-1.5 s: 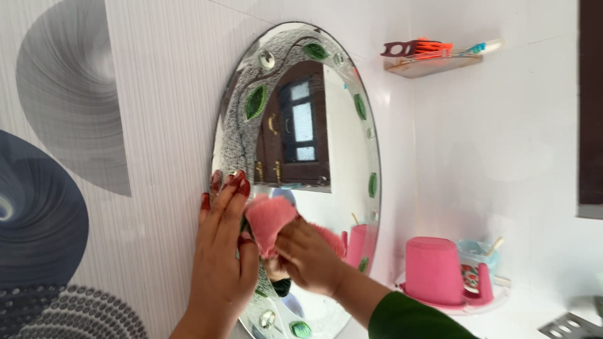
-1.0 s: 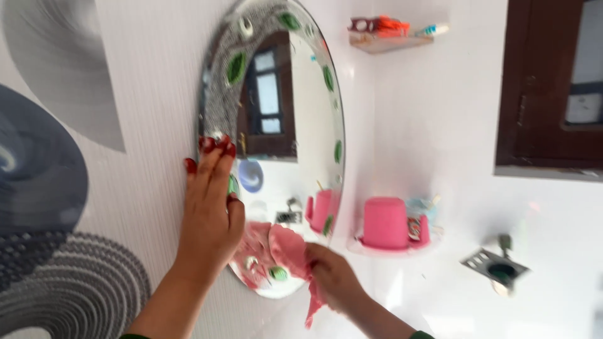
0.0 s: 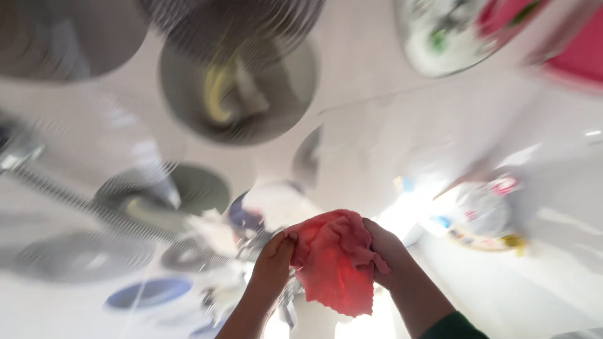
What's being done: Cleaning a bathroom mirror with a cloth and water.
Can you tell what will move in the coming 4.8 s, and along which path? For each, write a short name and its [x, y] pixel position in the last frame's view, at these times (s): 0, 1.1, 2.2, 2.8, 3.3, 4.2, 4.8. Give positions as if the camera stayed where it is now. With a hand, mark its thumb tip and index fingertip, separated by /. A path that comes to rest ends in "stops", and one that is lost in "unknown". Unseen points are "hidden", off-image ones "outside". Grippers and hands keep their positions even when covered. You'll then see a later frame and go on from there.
pink cloth: [334, 259] outside outside outside outside outside outside
left hand: [291, 239]/[303, 241] outside [287, 338]/[291, 335] [289, 335]/[289, 335] [289, 336]/[292, 335] [272, 324]/[290, 328] [272, 331]/[284, 329]
right hand: [358, 221]/[346, 229] [299, 298]/[293, 314] [300, 336]/outside [295, 328]/[283, 337] [305, 324]/[298, 337] [303, 327]/[297, 333] [294, 325]/[288, 330]

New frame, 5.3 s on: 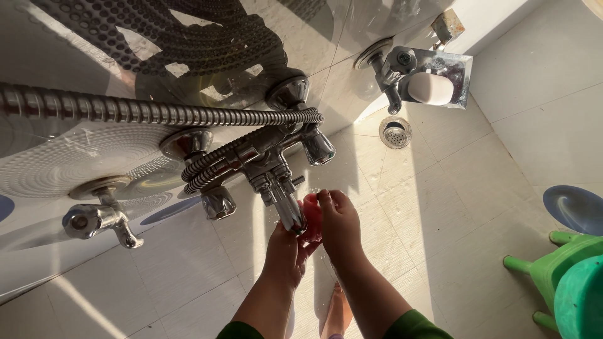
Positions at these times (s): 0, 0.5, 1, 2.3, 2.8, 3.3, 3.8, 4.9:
pink cloth: [311, 219] [308, 232] [271, 227] hidden hidden hidden hidden hidden
left hand: [299, 215]/[302, 204] [287, 220]/[293, 208] [266, 232]/[265, 226] unknown
right hand: [322, 193]/[315, 197] [299, 184]/[301, 179] [283, 190]/[296, 180] unknown

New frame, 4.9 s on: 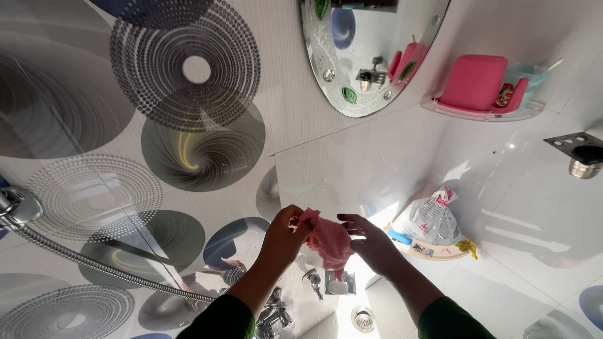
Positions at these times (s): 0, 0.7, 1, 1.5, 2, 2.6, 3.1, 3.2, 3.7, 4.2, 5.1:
pink cloth: [329, 240] [342, 219] [403, 116] outside outside outside outside outside outside outside outside
left hand: [314, 224]/[310, 219] [367, 174]/[365, 181] [381, 113]/[385, 103] outside outside outside outside outside outside outside outside
right hand: [350, 244]/[340, 218] [348, 202]/[345, 194] [397, 103]/[401, 85] outside outside outside outside outside outside outside outside

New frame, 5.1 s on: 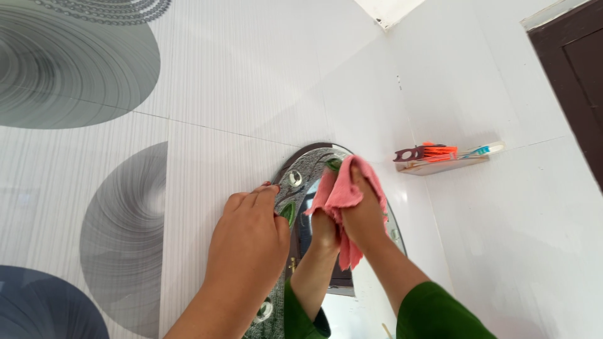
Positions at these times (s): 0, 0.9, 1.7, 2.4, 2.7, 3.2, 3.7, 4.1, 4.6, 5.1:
pink cloth: [356, 188] [361, 197] [375, 202] [387, 194] [380, 198] [391, 217] [392, 212] [391, 217] [403, 234] [403, 232]
right hand: [341, 186]/[348, 161] [351, 201]/[357, 178] [369, 211]/[367, 186] [379, 182]/[374, 185] [370, 193]/[368, 173] [382, 214]/[382, 198] [380, 198]/[381, 191] [382, 206]/[385, 198] [393, 229]/[395, 218] [394, 233]/[395, 211]

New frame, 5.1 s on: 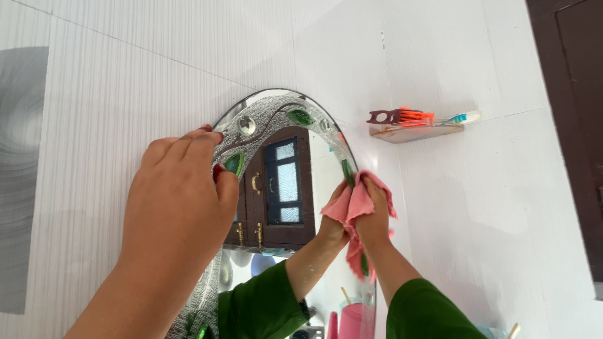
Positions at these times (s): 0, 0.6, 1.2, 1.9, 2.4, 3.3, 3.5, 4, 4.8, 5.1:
pink cloth: [368, 200] [373, 209] [377, 227] [375, 219] [374, 211] [380, 251] [384, 239] [381, 248] [379, 241] [378, 239]
left hand: [219, 168]/[215, 140] [222, 168]/[218, 141] [224, 167]/[219, 141] [226, 166]/[219, 140] [226, 168]/[221, 144] [226, 173]/[220, 145] [229, 171]/[220, 144] [231, 171]/[224, 144] [232, 173]/[227, 149] [233, 174]/[228, 149]
right hand: [359, 201]/[363, 178] [362, 203]/[365, 189] [367, 219]/[367, 211] [362, 218]/[364, 206] [365, 199]/[360, 198] [370, 247]/[372, 240] [374, 237]/[377, 220] [370, 246]/[374, 231] [371, 244]/[371, 221] [372, 245]/[371, 221]

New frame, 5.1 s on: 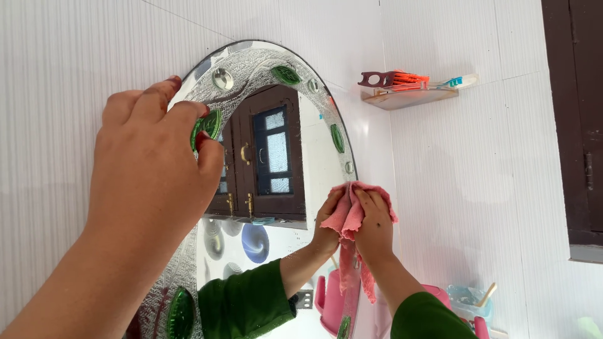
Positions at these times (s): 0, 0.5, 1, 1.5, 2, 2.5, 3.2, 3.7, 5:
pink cloth: [363, 208] [361, 222] [363, 229] [364, 247] [363, 228] [361, 231] [360, 230] [359, 253] [370, 287]
right hand: [356, 214]/[356, 190] [354, 224]/[355, 206] [353, 225]/[357, 216] [351, 247]/[358, 234] [359, 212]/[360, 213] [363, 216]/[360, 219] [351, 221]/[360, 216] [352, 246]/[358, 241] [368, 256]/[361, 246]

